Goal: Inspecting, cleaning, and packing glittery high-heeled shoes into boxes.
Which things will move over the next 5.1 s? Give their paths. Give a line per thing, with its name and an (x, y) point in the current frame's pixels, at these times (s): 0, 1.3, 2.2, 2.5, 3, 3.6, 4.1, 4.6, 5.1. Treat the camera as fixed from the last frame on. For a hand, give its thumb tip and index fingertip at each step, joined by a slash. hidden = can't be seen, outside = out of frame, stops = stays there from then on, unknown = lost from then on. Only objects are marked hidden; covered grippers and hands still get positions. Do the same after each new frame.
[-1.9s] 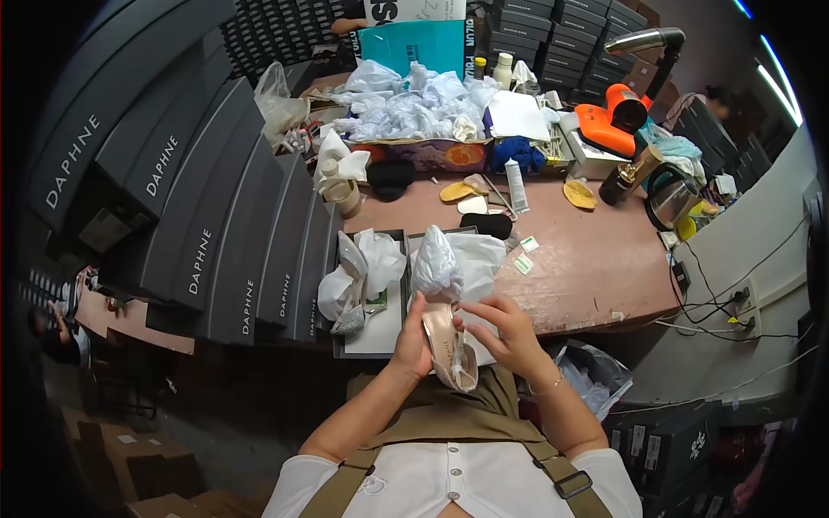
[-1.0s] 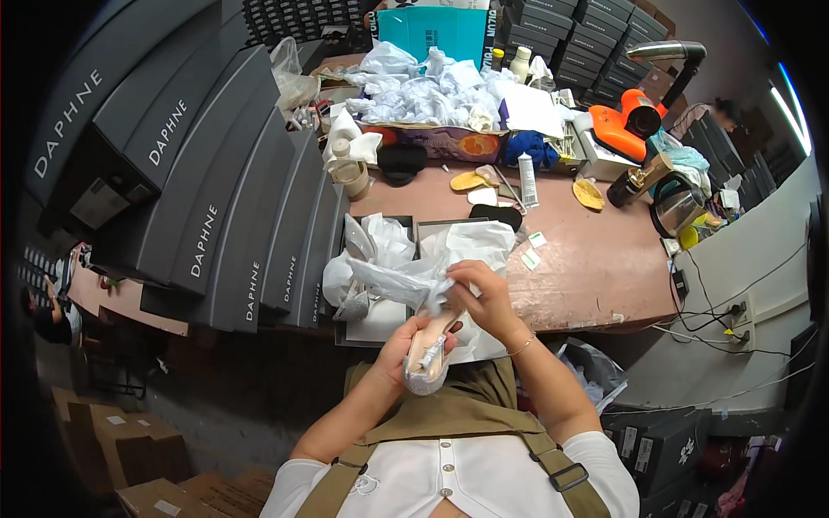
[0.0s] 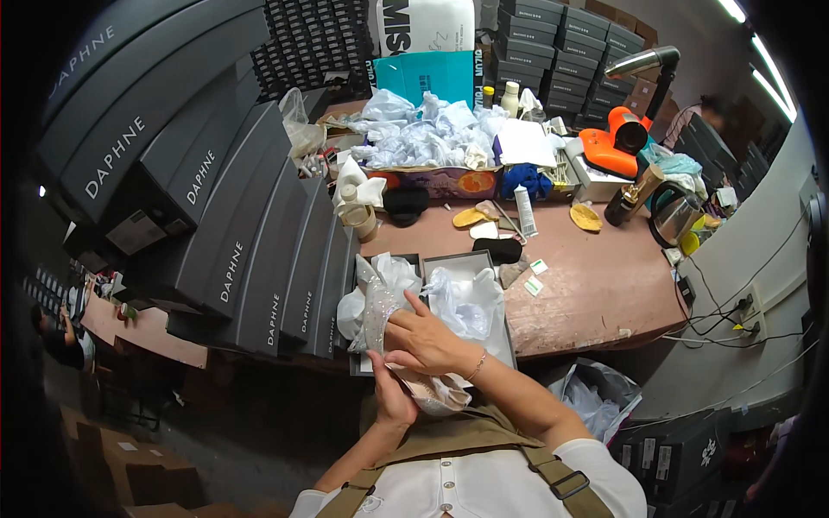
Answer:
silver glittery high-heeled shoe: (399, 356) (425, 354) (406, 394) (409, 387) (406, 363) (401, 341) (409, 294) (423, 303) (396, 305)
black oval sponge: (497, 250) (497, 250) (497, 250) (497, 250) (497, 250) (497, 250) (490, 253) (480, 287) (507, 297)
left hand: (366, 349)/(403, 333) (387, 371)/(413, 345) (399, 394)/(411, 388) (409, 383)/(428, 393) (414, 353)/(450, 346) (399, 335)/(428, 325) (432, 301)/(419, 279) (421, 294)/(443, 294) (401, 289)/(420, 287)
right hand: (388, 360)/(390, 334) (399, 369)/(408, 330) (446, 372)/(432, 338) (446, 353)/(433, 326) (434, 323)/(425, 305) (435, 402)/(433, 349) (502, 259)/(502, 247) (495, 279)/(497, 275) (506, 316)/(508, 299)

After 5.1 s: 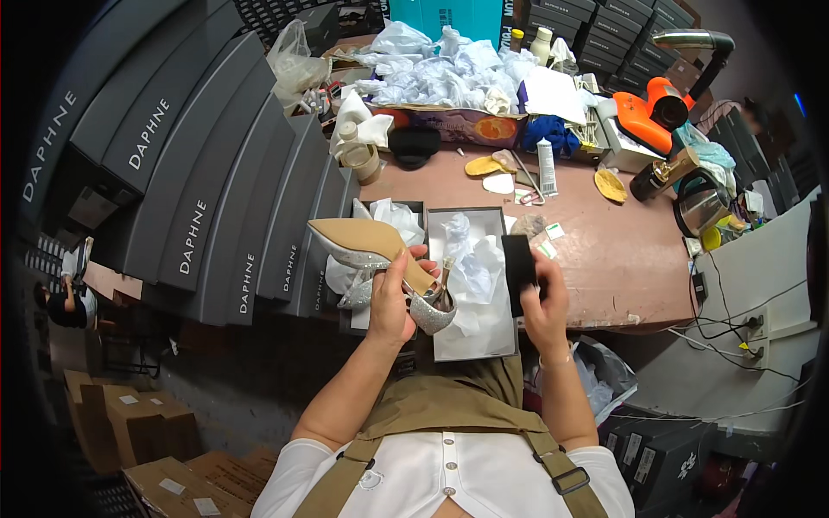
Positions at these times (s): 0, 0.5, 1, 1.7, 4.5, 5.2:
silver glittery high-heeled shoe: (392, 265) (388, 256) (415, 284) (454, 299) (463, 299) (453, 287)
silver glittery high-heeled shoe: (359, 282) (359, 282) (359, 282) (359, 282) (409, 249) (395, 259)
black oval sponge: (519, 269) (437, 333) (528, 275) (546, 245) stops
yellow cleaning cloth: (484, 166) (484, 166) (484, 166) (484, 166) hidden (357, 131)
left hand: (399, 248)/(422, 246) (399, 277)/(417, 240) (429, 317)/(448, 298) (461, 333)/(480, 322) (432, 297)/(432, 279) (415, 296)/(422, 298)
right hand: (516, 291)/(520, 273) (450, 362)/(434, 334) (532, 292)/(540, 258) (553, 237)/(569, 214) (504, 259)/(473, 253) (362, 138)/(350, 119)

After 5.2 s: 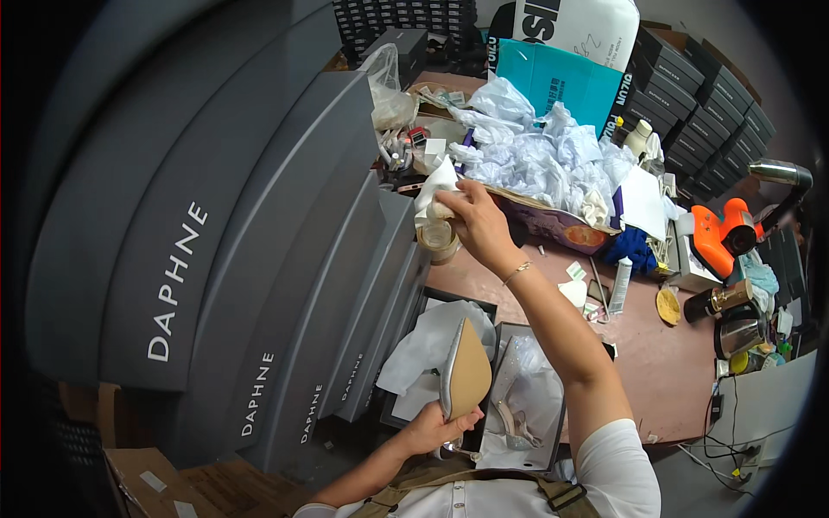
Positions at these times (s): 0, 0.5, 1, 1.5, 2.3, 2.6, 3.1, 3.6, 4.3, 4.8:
silver glittery high-heeled shoe: (509, 404) (509, 404) (509, 404) (509, 404) (509, 404) (509, 404) (509, 404) (507, 396) (496, 435) (483, 469)
silver glittery high-heeled shoe: (464, 378) (454, 398) (452, 401) (443, 429) (456, 480) (456, 476) (456, 471) (437, 382) (451, 368) (451, 368)
yellow cleaning cloth: (443, 207) (458, 206) (492, 228) (507, 376) (475, 450) (447, 497) (419, 490) (504, 464) (546, 471) (462, 488)
small clear plastic bottle: (435, 224) (442, 224) (460, 224) (448, 233) stops
left hand: (475, 418)/(479, 415) (451, 429)/(462, 431) (451, 423)/(473, 415) (447, 460)/(456, 457) (455, 505)/(460, 493) (450, 502)/(456, 496) (449, 500)/(456, 488) (438, 411)/(430, 400) (488, 464)/(504, 443) (467, 511)/(472, 503)
right hand: (452, 224)/(443, 199) (461, 217)/(467, 187) (494, 218)/(503, 194) (502, 355)/(506, 330) (459, 501)/(462, 493) (477, 475)/(483, 470) (450, 487)/(453, 475) (499, 438)/(505, 433) (551, 471)/(548, 460) (480, 490)/(489, 485)

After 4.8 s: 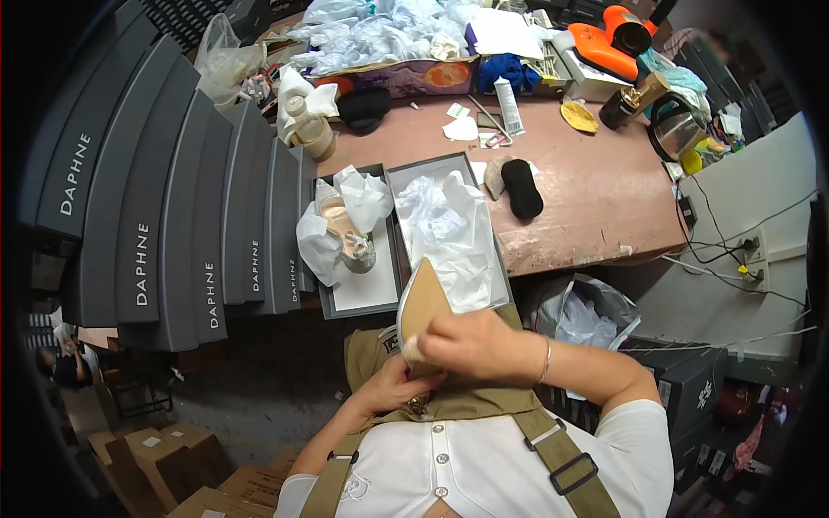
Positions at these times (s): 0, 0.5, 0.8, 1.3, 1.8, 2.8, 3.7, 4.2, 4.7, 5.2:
silver glittery high-heeled shoe: (422, 317) (405, 307) (407, 268) (440, 282) (436, 283) (443, 228) stops
translucent white plastic shoe bag: (434, 214) (434, 214) (434, 214) (434, 214) (434, 214) (458, 145) (391, 284) (355, 272) (429, 205) (432, 291)
yellow cleaning cloth: (414, 348) (478, 249) (499, 218) stops
left hand: (440, 378)/(444, 368) (422, 353)/(427, 341) (422, 314)/(414, 281) (434, 314)/(423, 294) (433, 313)/(415, 291) (437, 259)/(393, 226) (316, 267)/(346, 238) (295, 250)/(292, 227) (416, 270)/(412, 237) (398, 309)/(385, 303)
right hand: (430, 342)/(433, 331) (476, 231)/(478, 219) (498, 182)/(508, 161) (441, 281)/(437, 257) (438, 283)/(435, 260) (500, 202)/(496, 187) (442, 331)/(421, 260) (418, 324)/(416, 295) (441, 303)/(433, 287) (501, 234)/(504, 208)

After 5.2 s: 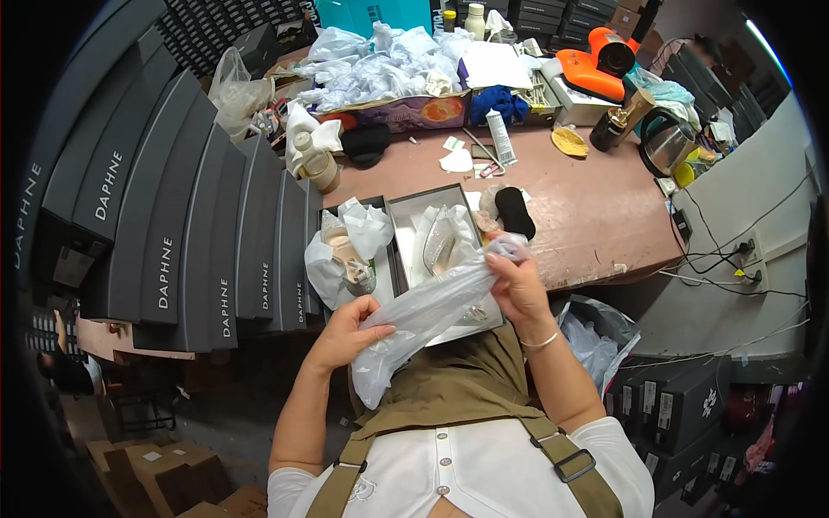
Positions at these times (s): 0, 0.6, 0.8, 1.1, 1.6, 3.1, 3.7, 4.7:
translucent white plastic shoe bag: (427, 311) (422, 327) (421, 328) (424, 334) (414, 313) (425, 299) (434, 302) (430, 319)
left hand: (396, 328)/(385, 322) (372, 337)/(361, 325) (356, 339)/(350, 333) (328, 327)/(333, 326) (284, 306)/(325, 280) (365, 269)/(362, 262) (360, 274)/(360, 267) (370, 291)/(369, 281)
right hand: (491, 257)/(494, 233) (466, 300)/(467, 291) (481, 290)/(485, 286) (504, 298)/(508, 296) (503, 303)/(513, 305) (542, 329)/(546, 323) (539, 321)/(538, 303) (577, 334)/(567, 323)

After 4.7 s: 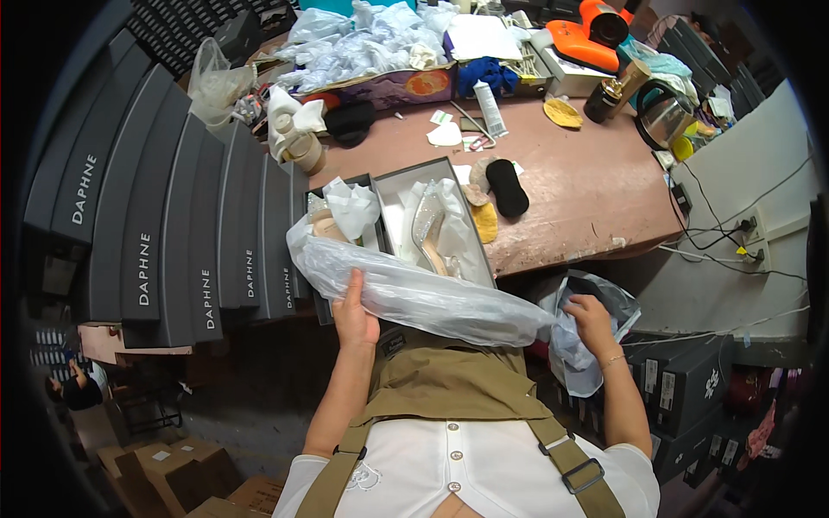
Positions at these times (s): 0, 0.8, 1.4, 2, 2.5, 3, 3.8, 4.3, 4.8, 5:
silver glittery high-heeled shoe: (429, 233) (429, 233) (429, 233) (429, 233) (430, 233) (418, 390) (441, 383) (430, 361) (420, 350) (421, 349)
translucent white plastic shoe bag: (421, 298) (410, 302) (425, 312) (425, 279) (493, 183) (403, 283) (407, 321) (410, 322) (405, 296) (405, 307)
left hand: (358, 271)/(357, 261) (362, 278)/(348, 249) (328, 262)/(327, 254) (323, 245)/(322, 233) (427, 252)/(406, 232) (395, 333)/(433, 354) (438, 353)/(443, 330) (433, 346)/(440, 317) (430, 332)/(431, 304) (429, 328)/(431, 304)
right hand: (575, 312)/(565, 300) (404, 284)/(416, 275) (500, 330)/(504, 314) (483, 287)/(480, 279) (551, 223)/(546, 209) (421, 295)/(403, 277) (486, 342)/(477, 328) (490, 322)/(483, 318) (473, 313)/(474, 314) (481, 305)/(476, 302)

